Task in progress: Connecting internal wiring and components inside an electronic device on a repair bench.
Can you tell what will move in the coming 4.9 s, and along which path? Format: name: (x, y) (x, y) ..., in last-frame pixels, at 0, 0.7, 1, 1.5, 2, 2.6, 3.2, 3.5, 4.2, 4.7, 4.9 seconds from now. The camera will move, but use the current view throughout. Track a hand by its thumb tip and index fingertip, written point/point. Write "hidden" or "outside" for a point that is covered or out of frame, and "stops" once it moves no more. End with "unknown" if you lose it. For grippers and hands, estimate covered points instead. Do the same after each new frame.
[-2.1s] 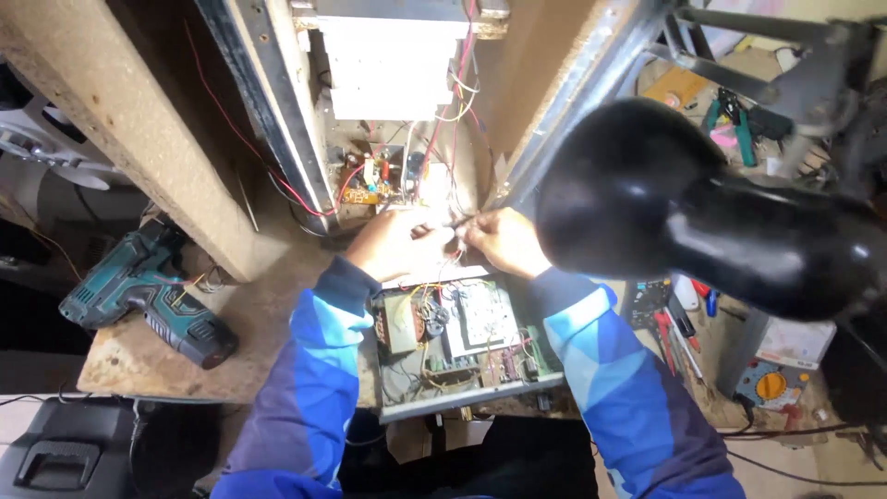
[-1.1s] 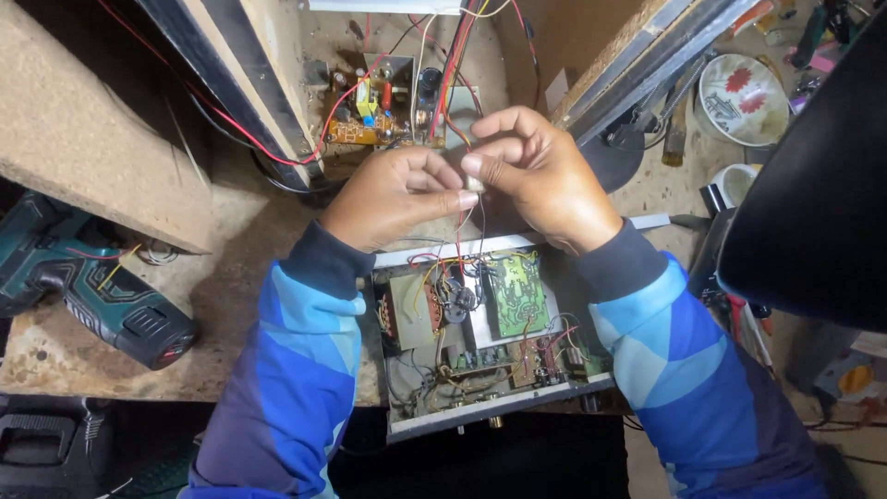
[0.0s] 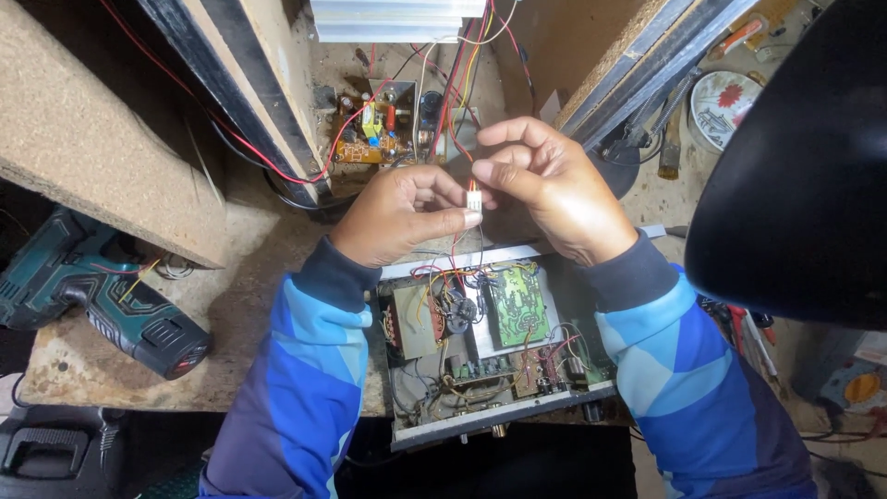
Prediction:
left hand: (474, 219)/(472, 203) (475, 199)/(481, 204) (477, 213)/(482, 206) (478, 240)/(475, 210) (473, 262)/(466, 215) (474, 254)/(457, 214) (468, 258)/(457, 212) (468, 257)/(462, 220) (466, 249)/(462, 218) (466, 235)/(459, 217) (465, 232)/(457, 214)

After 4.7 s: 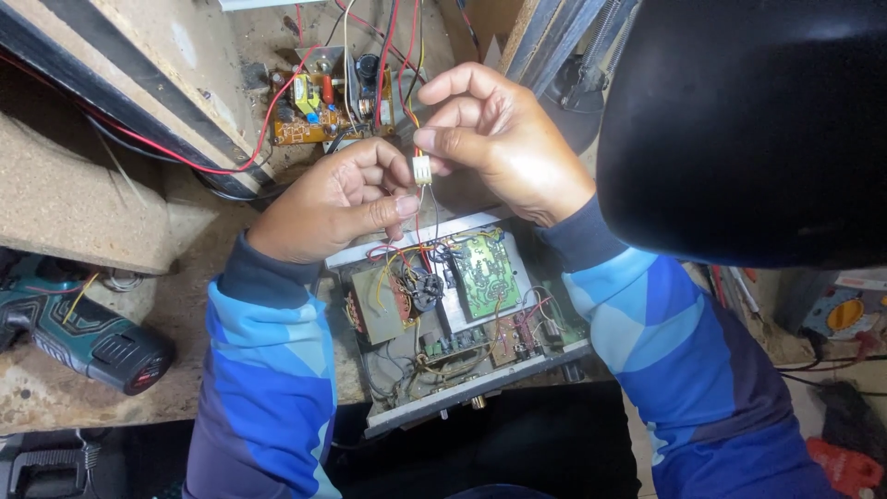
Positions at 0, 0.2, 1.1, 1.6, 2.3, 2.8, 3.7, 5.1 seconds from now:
left hand: (414, 207)/(405, 188) (412, 204)/(402, 186) (415, 203)/(407, 187) (415, 204)/(407, 187) (415, 204)/(404, 187) (415, 203)/(407, 186) (428, 204)/(425, 184) (417, 184)/(427, 175)
right hand: (421, 135)/(422, 102) (419, 137)/(420, 103) (422, 135)/(424, 100) (424, 134)/(425, 100) (423, 133)/(426, 100) (422, 134)/(424, 100) (417, 145)/(414, 104) (429, 153)/(417, 107)

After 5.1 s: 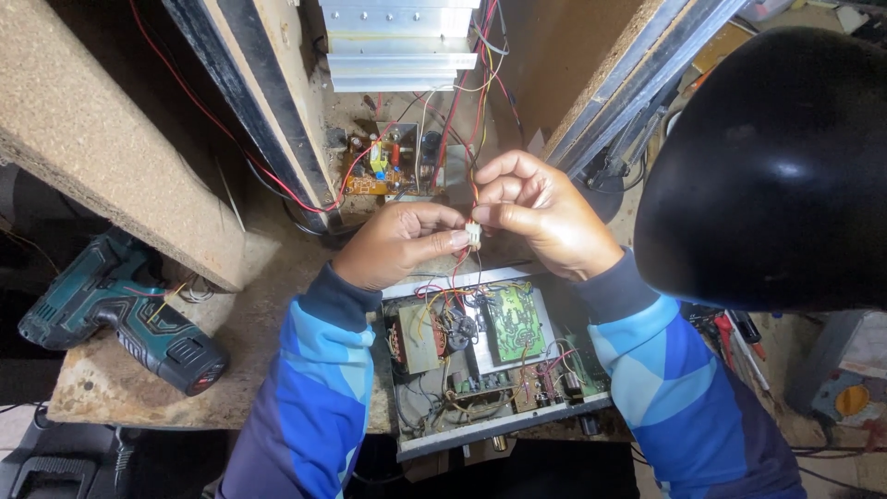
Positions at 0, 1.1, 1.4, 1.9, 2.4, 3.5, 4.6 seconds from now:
right hand: (482, 214)/(476, 177) (482, 211)/(476, 177) (482, 212)/(480, 177) (483, 210)/(479, 184) (482, 208)/(482, 185) (477, 260)/(477, 269) (486, 213)/(465, 215)

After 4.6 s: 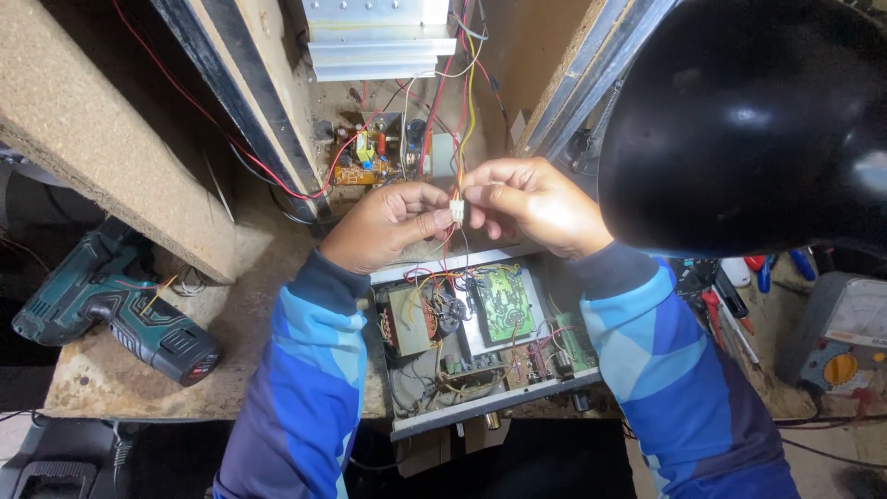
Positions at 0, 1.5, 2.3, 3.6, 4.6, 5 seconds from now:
left hand: (453, 217)/(461, 209) (457, 216)/(470, 225) (460, 224)/(474, 235) (462, 224)/(477, 231) (471, 227)/(480, 237) (468, 224)/(476, 242)
right hand: (472, 192)/(452, 195) (455, 206)/(455, 214) (456, 200)/(456, 215) (463, 192)/(456, 207) (467, 180)/(462, 202) (470, 183)/(462, 189)

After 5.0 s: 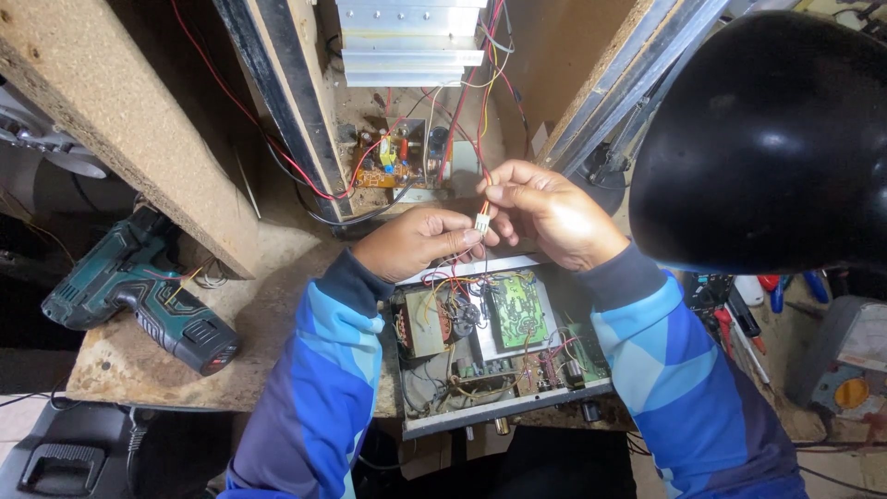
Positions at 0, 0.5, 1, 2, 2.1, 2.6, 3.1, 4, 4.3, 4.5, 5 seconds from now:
left hand: (485, 231)/(491, 249) (484, 226)/(488, 250) (486, 245)/(491, 244) (486, 244)/(482, 254) (486, 244)/(483, 254) (483, 233)/(487, 246) (483, 233)/(488, 240) (486, 241)/(491, 245) (483, 246)/(487, 248) (484, 247)/(488, 249) (483, 254)/(485, 257)

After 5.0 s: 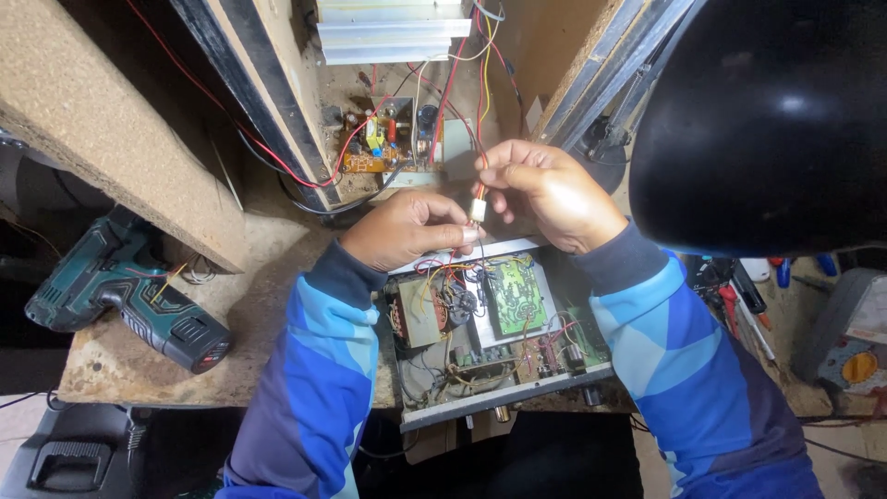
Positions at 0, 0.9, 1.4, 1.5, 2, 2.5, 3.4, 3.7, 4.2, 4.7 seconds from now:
white connector with coloured wires: (478, 209) (498, 224) (501, 226) stops
left hand: (476, 236)/(479, 239) (448, 177)/(447, 203) (412, 150)/(410, 148) (413, 151)/(412, 144) (424, 158)/(432, 159) (425, 157)/(431, 167) (443, 173)/(447, 182) (442, 175)/(448, 182) (445, 177)/(450, 184) (442, 182)/(451, 186)

